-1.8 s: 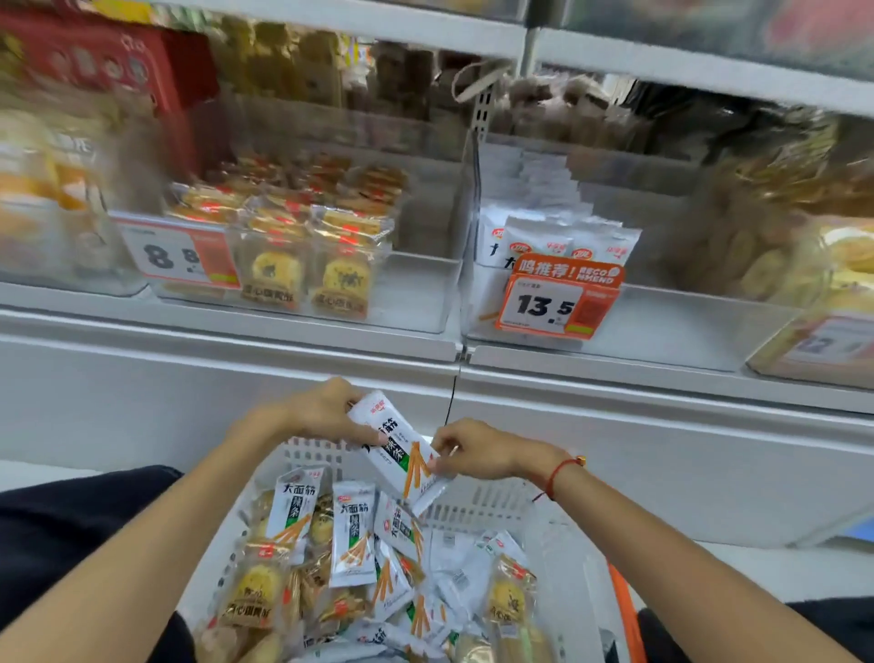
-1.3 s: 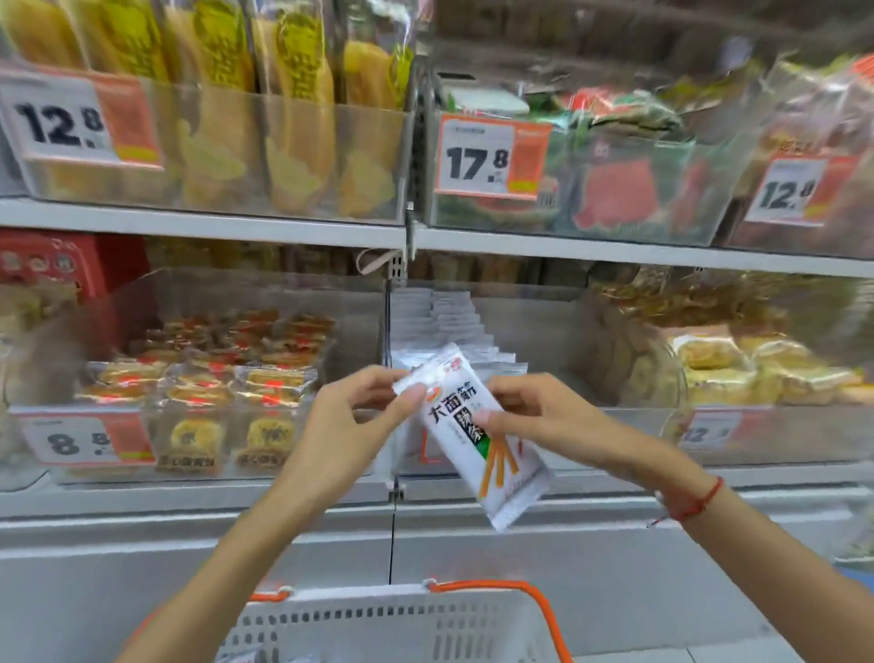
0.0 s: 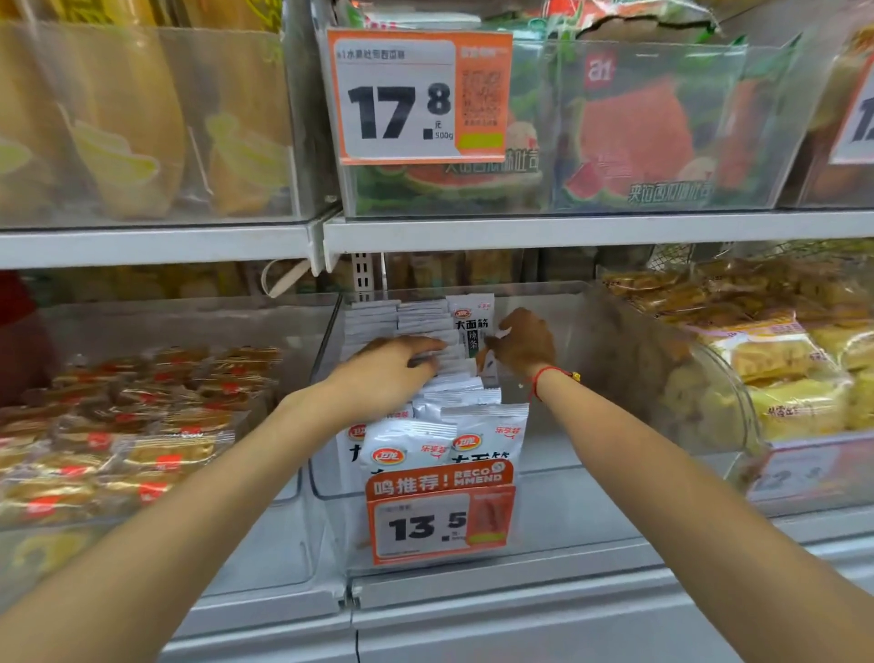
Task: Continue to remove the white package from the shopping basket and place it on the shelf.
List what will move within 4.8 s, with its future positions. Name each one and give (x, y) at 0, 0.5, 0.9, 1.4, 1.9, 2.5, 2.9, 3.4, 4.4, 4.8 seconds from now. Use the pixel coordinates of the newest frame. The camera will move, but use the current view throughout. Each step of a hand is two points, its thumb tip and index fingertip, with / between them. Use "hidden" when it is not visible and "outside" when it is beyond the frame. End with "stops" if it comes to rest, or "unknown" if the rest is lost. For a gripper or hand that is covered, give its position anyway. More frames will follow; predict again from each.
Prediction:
white snack packet: outside outside outside outside outside outside outside (148, 363) (353, 419) (356, 453)
left hand: (438, 356)/(451, 337) (430, 360)/(447, 339) (379, 348)/(403, 335) outside outside outside outside (174, 370)/(173, 335) (397, 417)/(379, 345) (367, 428)/(340, 410)
right hand: (486, 331)/(501, 326) (489, 346)/(495, 347) (495, 322)/(492, 322) outside outside outside outside (391, 460)/(393, 408) (392, 407)/(392, 400) (377, 438)/(395, 430)

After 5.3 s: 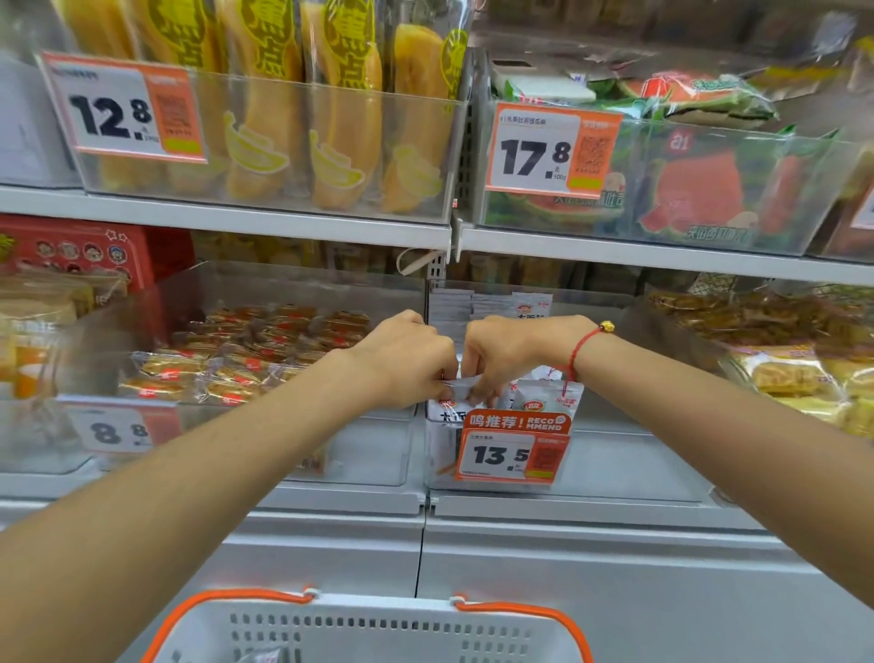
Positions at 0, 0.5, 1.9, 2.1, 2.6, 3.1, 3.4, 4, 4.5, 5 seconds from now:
white snack packet: hidden hidden outside outside (413, 526) (618, 367) (587, 327) (546, 335) (542, 325) (534, 327)
left hand: (456, 383)/(438, 376) (447, 374)/(453, 347) outside outside (393, 512)/(395, 508) (447, 328)/(442, 309) (442, 328)/(439, 314) (526, 320)/(521, 323) (546, 336)/(527, 320) (532, 320)/(517, 330)
right hand: (463, 401)/(472, 401) (470, 396)/(467, 389) outside outside (419, 516)/(408, 518) (605, 362)/(591, 371) (582, 333)/(575, 337) (535, 350)/(542, 352) (533, 352)/(544, 341) (539, 357)/(552, 331)

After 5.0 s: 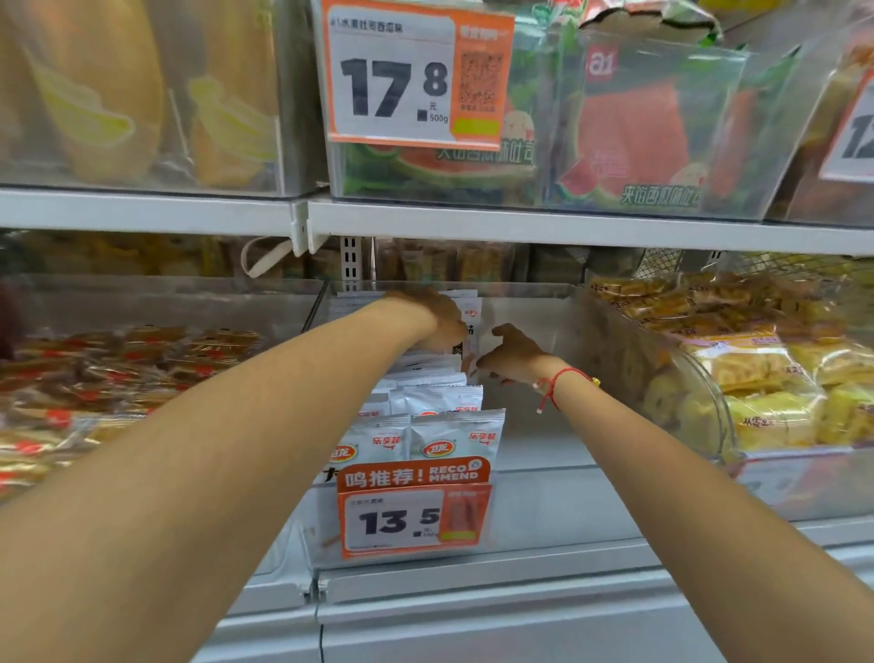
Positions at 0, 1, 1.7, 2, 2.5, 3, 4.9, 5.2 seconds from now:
white snack packet: hidden hidden outside outside outside (440, 454) (456, 350) (467, 341)
left hand: (455, 323)/(441, 336) outside outside outside outside (408, 458)/(395, 444) unknown
right hand: (472, 365)/(488, 331) outside outside outside outside (451, 459)/(443, 469) (469, 370)/(462, 364) (483, 383)/(476, 380)

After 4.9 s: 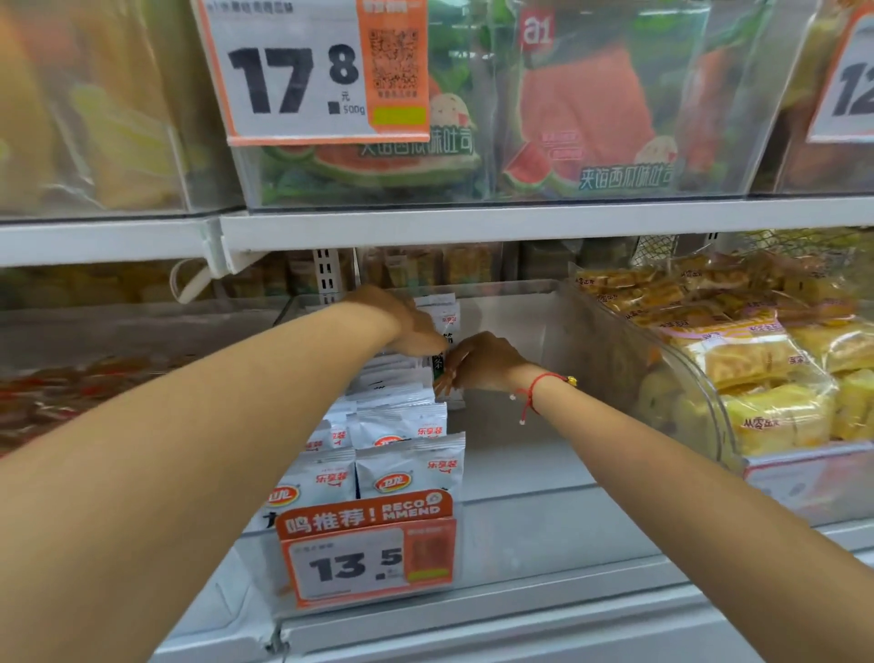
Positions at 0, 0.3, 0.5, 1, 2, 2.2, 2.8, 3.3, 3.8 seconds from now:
white snack packet: (437, 358) (440, 350) (434, 351) (416, 354) (416, 354) (416, 354) (416, 354) (416, 354) hidden
white snack packet: hidden hidden hidden hidden outside outside outside (226, 653) (495, 380)
right hand: (452, 379)/(445, 373) (460, 394)/(455, 391) (470, 394)/(472, 392) outside outside outside outside (292, 588)/(300, 581) (491, 353)/(484, 375)

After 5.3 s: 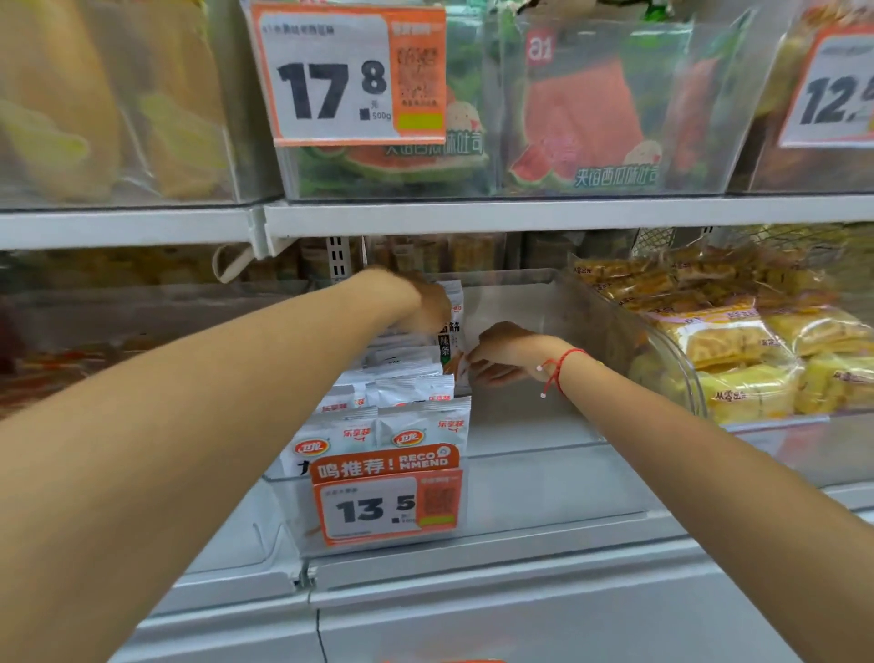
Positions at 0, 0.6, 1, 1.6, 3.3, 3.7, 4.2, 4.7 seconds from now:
white snack packet: (448, 342) (430, 332) (430, 332) (430, 332) (430, 332) hidden hidden hidden
white snack packet: hidden hidden hidden hidden (371, 571) (505, 353) (447, 334) (449, 343)
left hand: (436, 323)/(440, 319) (441, 452)/(462, 429) outside outside (359, 563)/(354, 557) (438, 303)/(434, 308) unknown
right hand: (464, 356)/(467, 363) (478, 469)/(473, 469) outside outside (396, 564)/(375, 543) (501, 348)/(495, 360) (448, 337)/(462, 338) (444, 369)/(454, 338)

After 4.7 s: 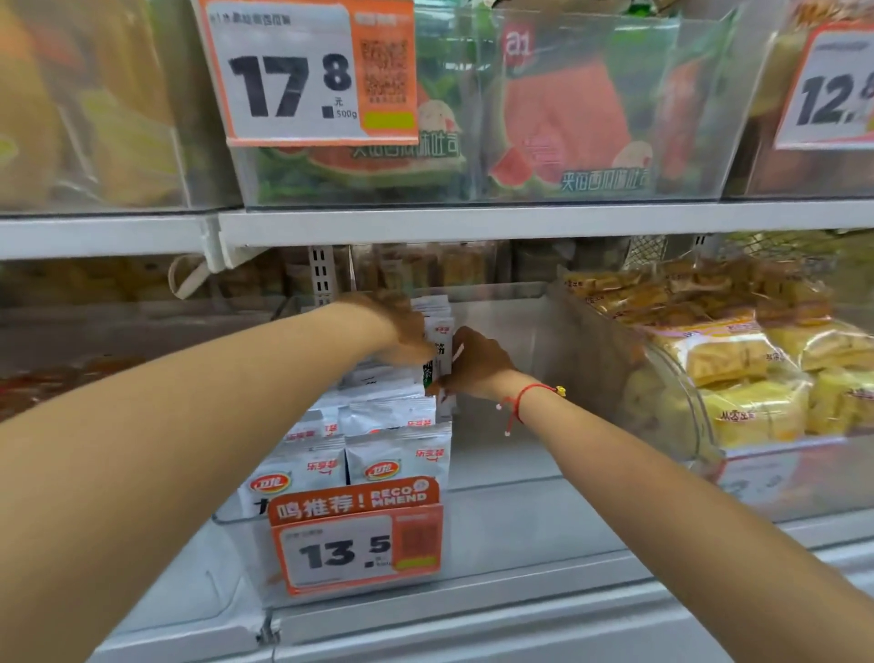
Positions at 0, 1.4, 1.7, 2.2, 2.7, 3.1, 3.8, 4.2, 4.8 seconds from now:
white snack packet: (436, 361) (389, 373) hidden hidden hidden hidden hidden hidden hidden
white snack packet: hidden outside outside outside outside outside (520, 390) (431, 355) (442, 350)
left hand: (432, 346)/(423, 330) outside outside outside outside outside (419, 369)/(434, 361) (401, 365)/(404, 352) (443, 356)/(434, 357)
right hand: (431, 388)/(442, 355) outside outside outside outside outside (520, 376)/(512, 376) (434, 380)/(442, 370) (427, 378)/(443, 375)

